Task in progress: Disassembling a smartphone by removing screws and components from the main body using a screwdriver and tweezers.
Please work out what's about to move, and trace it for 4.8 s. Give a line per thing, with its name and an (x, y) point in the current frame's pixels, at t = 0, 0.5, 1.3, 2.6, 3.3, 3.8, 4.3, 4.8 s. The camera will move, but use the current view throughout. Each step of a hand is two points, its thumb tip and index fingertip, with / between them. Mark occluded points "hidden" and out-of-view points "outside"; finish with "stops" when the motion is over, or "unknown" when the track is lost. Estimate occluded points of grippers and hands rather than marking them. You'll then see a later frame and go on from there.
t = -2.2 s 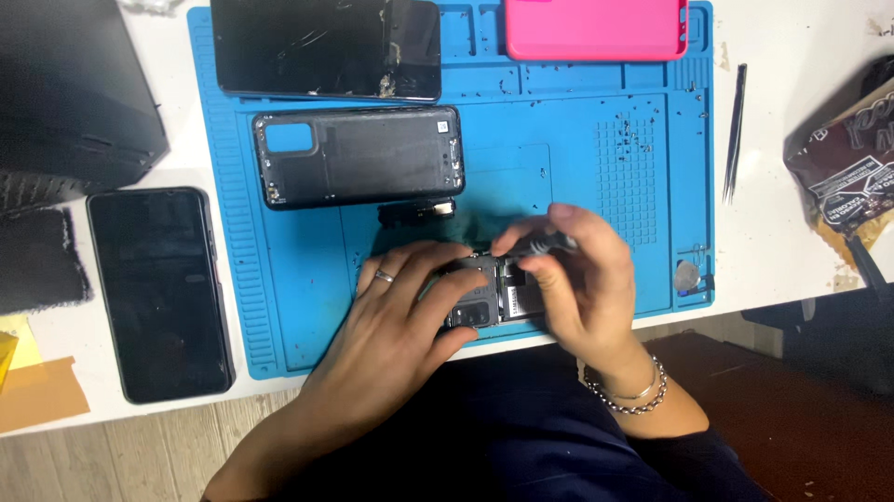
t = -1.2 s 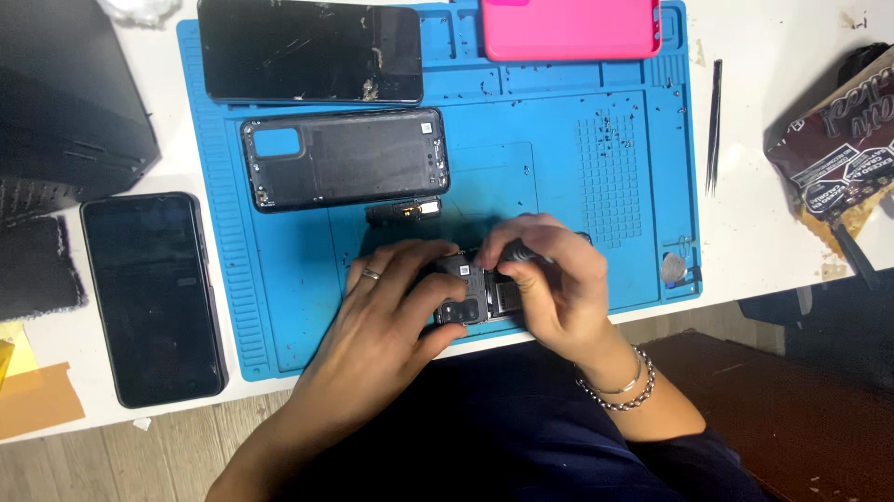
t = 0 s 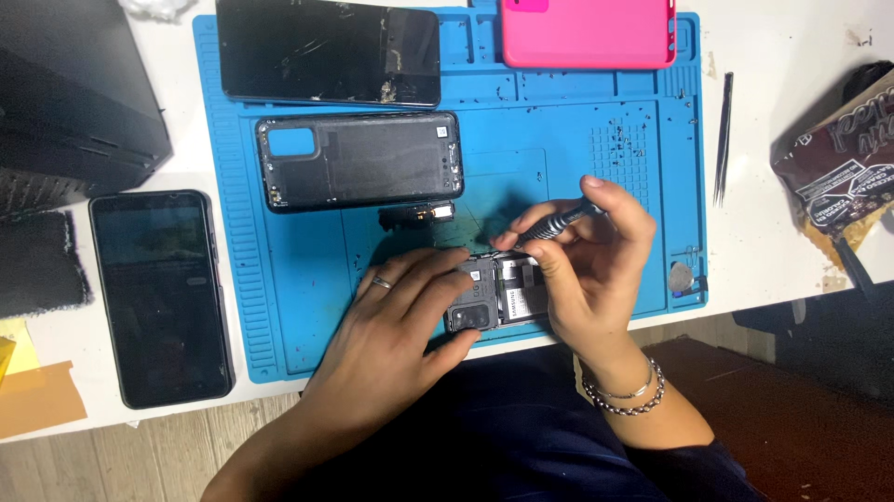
gray precision screwdriver: (546, 227) (543, 236) (543, 235) (542, 239) (542, 236) (535, 238) (528, 243) (519, 256)
right hand: (531, 245)/(586, 194) (534, 252)/(571, 212) (529, 255)/(581, 242) (525, 258)/(585, 214) (528, 254)/(579, 213) (536, 256)/(568, 214) (535, 264)/(555, 222) (524, 267)/(529, 242)

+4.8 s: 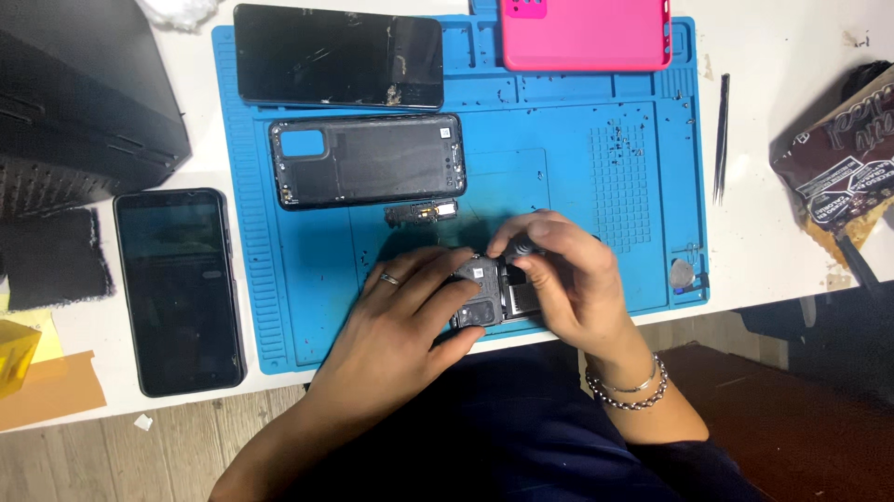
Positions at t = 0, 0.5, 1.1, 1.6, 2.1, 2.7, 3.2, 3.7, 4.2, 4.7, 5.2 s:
gray precision screwdriver: (518, 248) (526, 245) (521, 259) (541, 237) (529, 252) (537, 234) (552, 231) (555, 228) (548, 222) (548, 232) (539, 242)
right hand: (524, 259)/(528, 233) (540, 257)/(550, 229) (525, 273)/(539, 247) (536, 259)/(575, 215) (523, 265)/(547, 237) (521, 252)/(568, 214) (534, 250)/(591, 213) (536, 246)/(597, 204) (528, 239)/(586, 191) (529, 249)/(583, 209) (527, 261)/(574, 221)

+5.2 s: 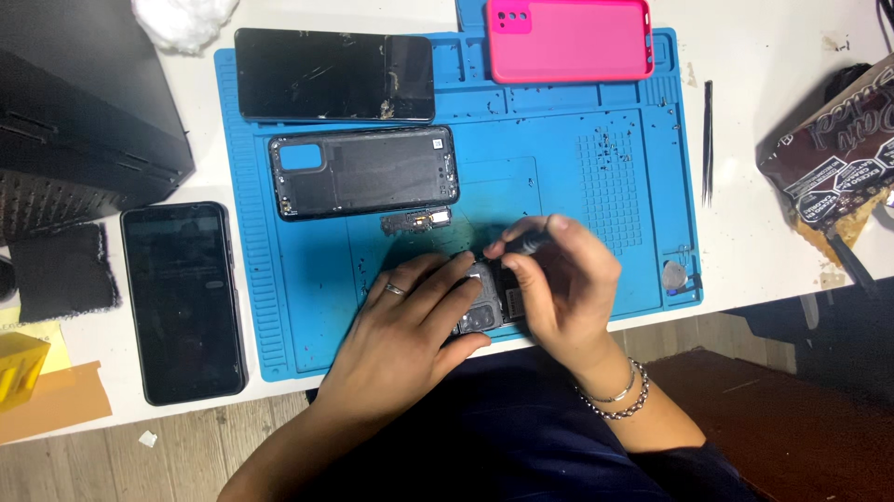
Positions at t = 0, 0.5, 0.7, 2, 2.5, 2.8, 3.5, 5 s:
gray precision screwdriver: (525, 244) (544, 224) (543, 209) (515, 198) (510, 214) (527, 196) (518, 196) (528, 224)
right hand: (515, 264)/(556, 223) (528, 240)/(593, 192) (530, 222)/(581, 174) (500, 217)/(526, 137) (496, 239)/(522, 165) (513, 207)/(552, 134) (505, 215)/(536, 135) (516, 242)/(550, 183)

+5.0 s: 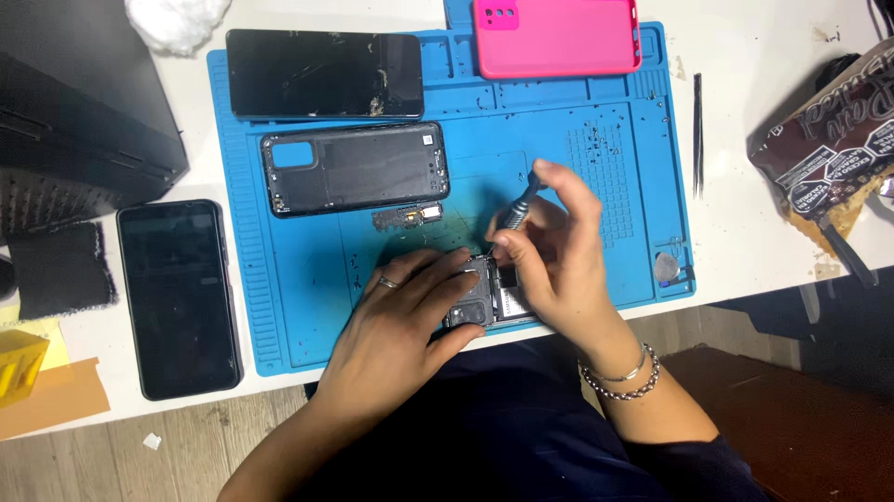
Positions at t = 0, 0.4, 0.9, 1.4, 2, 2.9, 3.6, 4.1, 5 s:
gray precision screwdriver: (515, 216) (515, 221) (515, 233) (519, 245) (514, 234) (506, 241) (528, 257) (531, 215) (514, 196)
right hand: (504, 235)/(536, 175) (502, 242)/(541, 183) (524, 253)/(536, 211) (506, 266)/(546, 227) (502, 252)/(535, 211) (490, 256)/(523, 218) (519, 271)/(553, 216) (515, 235)/(561, 159) (497, 204)/(528, 133)

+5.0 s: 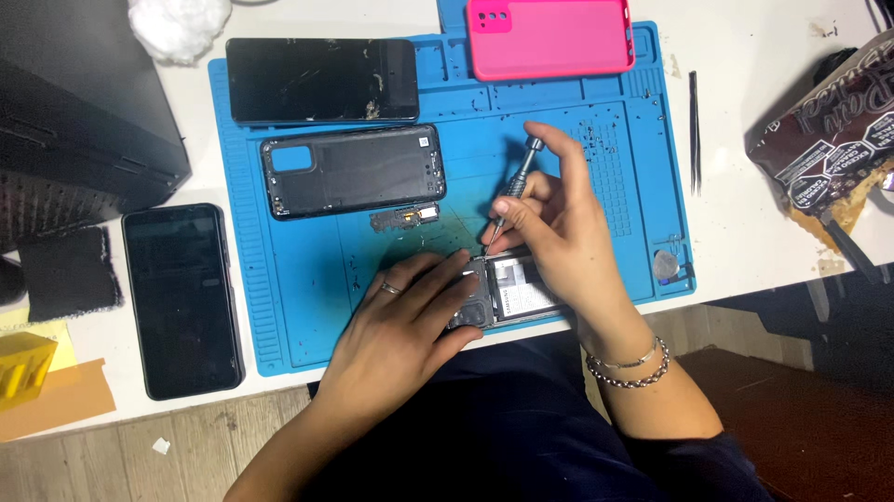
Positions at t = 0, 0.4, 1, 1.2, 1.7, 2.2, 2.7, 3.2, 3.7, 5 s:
gray precision screwdriver: (511, 192) (510, 193) (505, 191) (505, 190) (504, 191) (555, 209) (550, 225) (544, 240) (532, 263) (525, 320)
right hand: (494, 201)/(524, 130) (493, 203)/(520, 133) (489, 200)/(506, 132) (488, 198)/(508, 133) (496, 192)/(507, 152) (542, 226)/(572, 153) (539, 243)/(551, 212) (532, 253)/(547, 234) (527, 275)/(577, 237) (515, 324)/(523, 314)

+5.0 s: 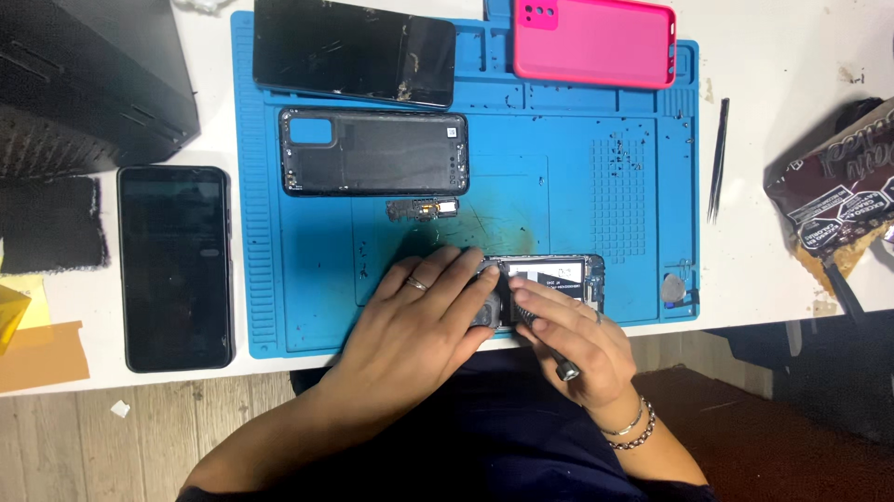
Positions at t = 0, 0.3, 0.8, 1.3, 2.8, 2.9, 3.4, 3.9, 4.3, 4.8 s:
gray precision screwdriver: (535, 329) (532, 327) (493, 349) (485, 357) (719, 402) (695, 390) (572, 404) (563, 406) (563, 393) (557, 416)
yellow magnetizer block: (11, 314) (11, 314) (11, 314) (11, 314) (234, 199) (260, 223) (488, 355) (511, 385) (510, 398) (515, 393)
left hand: (489, 330)/(491, 272) (486, 331)/(491, 272) (481, 317)/(489, 274) (469, 331)/(489, 276) (238, 201)/(219, 180) (262, 215)/(238, 205) (468, 311)/(481, 266) (504, 345)/(499, 280) (503, 351)/(500, 286) (506, 354)/(505, 286)
right hand: (523, 332)/(535, 324) (522, 331)/(533, 325) (494, 335)/(495, 339) (489, 334)/(487, 340) (711, 412)/(740, 405) (692, 406)/(718, 400) (553, 411)/(567, 389) (538, 401)/(549, 391) (545, 391)/(553, 386) (530, 408)/(532, 400)

